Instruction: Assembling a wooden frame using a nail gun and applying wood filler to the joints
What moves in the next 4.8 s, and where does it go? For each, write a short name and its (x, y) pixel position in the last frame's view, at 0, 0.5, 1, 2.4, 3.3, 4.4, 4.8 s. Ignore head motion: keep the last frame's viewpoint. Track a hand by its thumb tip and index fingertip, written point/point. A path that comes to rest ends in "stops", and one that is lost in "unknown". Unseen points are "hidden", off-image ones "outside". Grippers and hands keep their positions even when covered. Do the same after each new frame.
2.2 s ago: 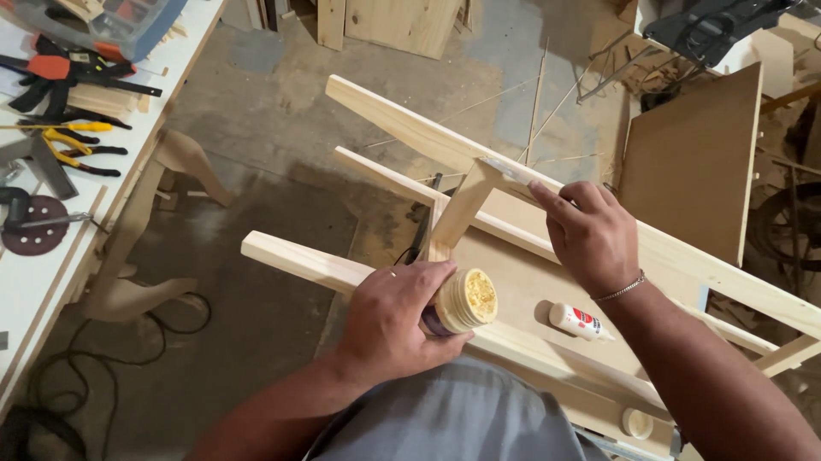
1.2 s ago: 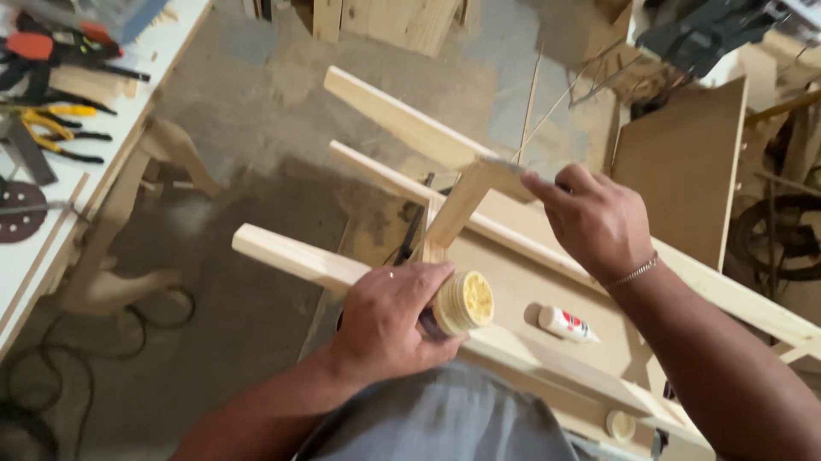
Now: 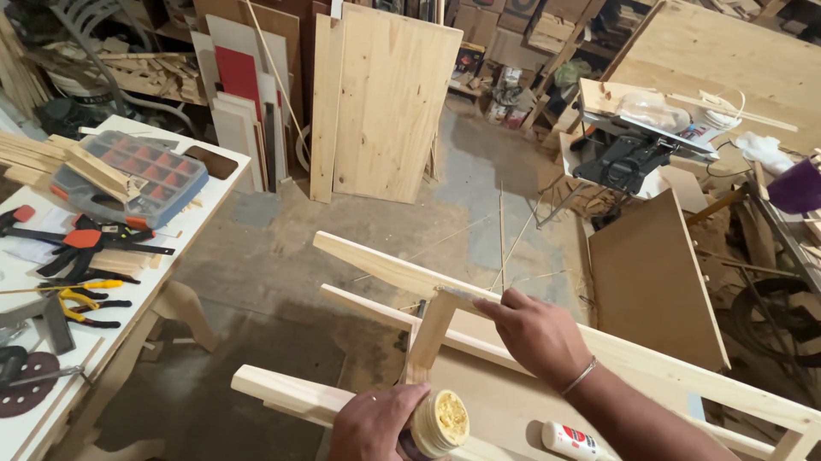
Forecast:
small putty knife with dark handle: (475, 301) (490, 316) (494, 319) (508, 298) (468, 275) (477, 282) (483, 244)
right hand: (498, 315)/(477, 305) (513, 338)/(495, 321) (513, 341)/(496, 323) (509, 294)/(512, 299) (470, 261)/(481, 263) (473, 272)/(488, 271) (493, 250)/(491, 245)

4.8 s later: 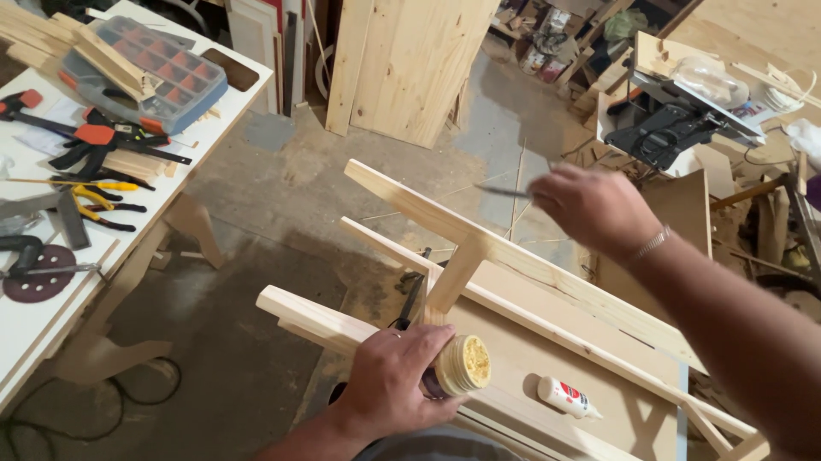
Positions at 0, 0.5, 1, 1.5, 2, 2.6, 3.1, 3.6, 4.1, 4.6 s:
small putty knife with dark handle: (521, 193) (504, 239) (513, 243) (515, 241) (509, 243) (498, 242) (503, 238) (510, 236) (495, 229) (492, 257)
right hand: (531, 201)/(529, 196) (527, 248)/(504, 242) (521, 243)/(511, 240) (532, 231)/(540, 243) (530, 254)/(500, 243) (521, 251)/(495, 245) (529, 240)/(498, 240) (529, 239)/(503, 236) (521, 236)/(487, 233) (518, 250)/(488, 253)

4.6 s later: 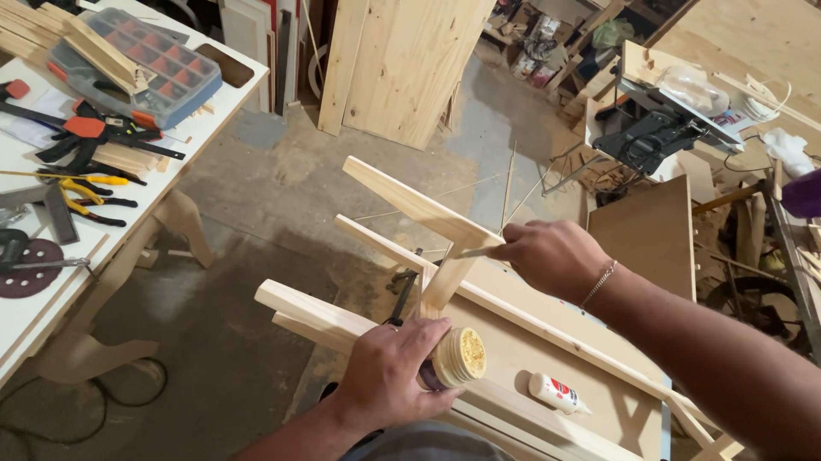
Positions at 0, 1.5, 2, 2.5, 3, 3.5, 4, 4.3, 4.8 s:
small putty knife with dark handle: (486, 252) (513, 227) (511, 241) (506, 254) (505, 274) (491, 249) (483, 243) (482, 250) (491, 285)
right hand: (511, 246)/(482, 248) (529, 230)/(503, 229) (535, 261)/(510, 240) (531, 273)/(507, 254) (523, 295)/(507, 271) (509, 271)/(491, 248) (503, 267)/(482, 244) (507, 277)/(483, 252) (513, 301)/(489, 285)

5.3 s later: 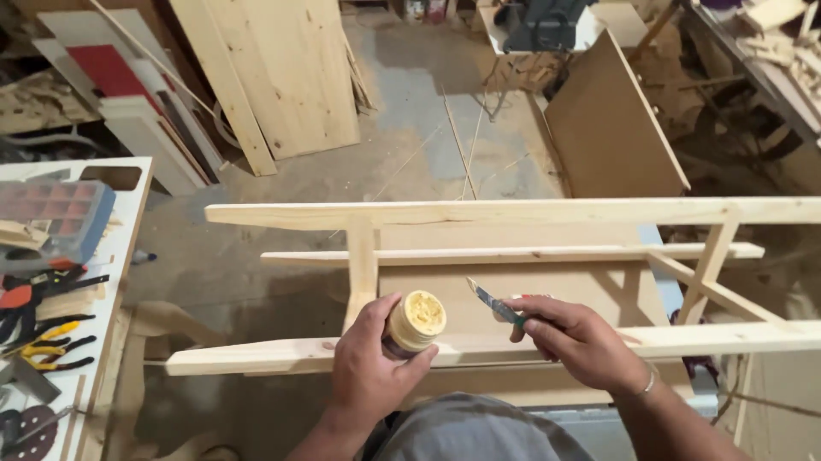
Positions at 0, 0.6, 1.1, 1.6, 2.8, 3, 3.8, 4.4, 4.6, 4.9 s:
open jar of yellow wood filler: (413, 324) (603, 324) (640, 309) (660, 302) (698, 312) (701, 318) (693, 317) stops
small putty knife with dark handle: (500, 309) (682, 334) (722, 335) (722, 329) (767, 228) (762, 220) (744, 223) (747, 222) (763, 223) (746, 218)
left hand: (434, 348)/(400, 298) (592, 342)/(601, 296) (625, 334)/(641, 280) (645, 326)/(663, 272) (704, 329)/(687, 285) (705, 332)/(692, 292) (698, 333)/(682, 293) stops
right hand: (530, 325)/(506, 305) (705, 346)/(684, 334) (751, 350)/(726, 331) (757, 336)/(725, 325) (792, 247)/(765, 230) (788, 233)/(767, 221) (771, 240)/(748, 226) (776, 236)/(754, 222) (791, 234)/(771, 225) (773, 235)/(751, 220)

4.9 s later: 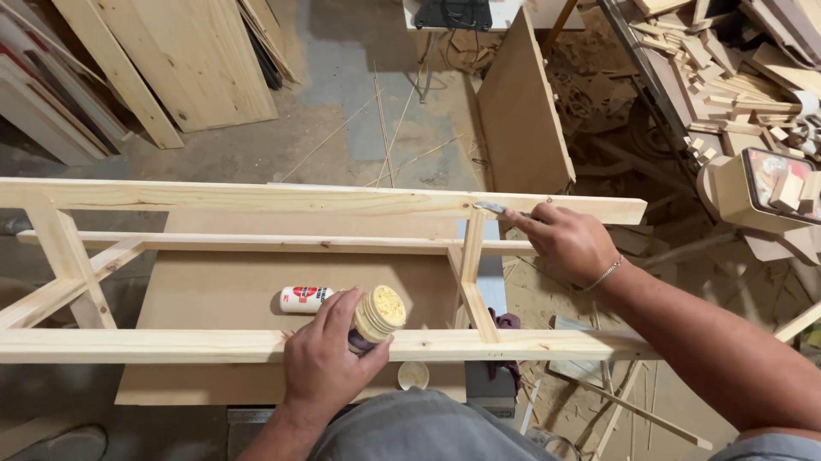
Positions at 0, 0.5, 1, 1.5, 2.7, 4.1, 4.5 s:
small putty knife with dark handle: (507, 211) (505, 214) (521, 219) (532, 219) (519, 227) (500, 228) (518, 237)
right hand: (533, 232)/(508, 214) (529, 233)/(506, 216) (545, 234)/(525, 222) (555, 236)/(535, 220) (535, 234)/(535, 232) (512, 235)/(511, 239) (537, 244)/(527, 238)

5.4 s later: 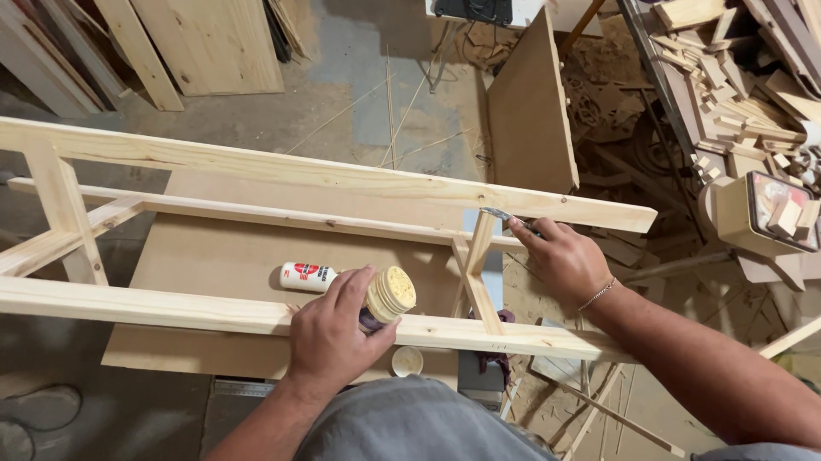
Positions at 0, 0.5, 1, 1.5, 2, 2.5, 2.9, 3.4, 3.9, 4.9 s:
small putty knife with dark handle: (511, 219) (513, 213) (507, 229) (517, 228) (524, 229) (510, 213) (504, 218) (521, 234) (534, 222) (529, 215)
right hand: (536, 254)/(511, 223) (538, 243)/(516, 216) (532, 249)/(511, 225) (536, 257)/(521, 227) (539, 256)/(524, 227) (530, 238)/(511, 217) (526, 241)/(507, 221) (545, 252)/(525, 233) (554, 248)/(537, 228) (554, 231)/(534, 219)

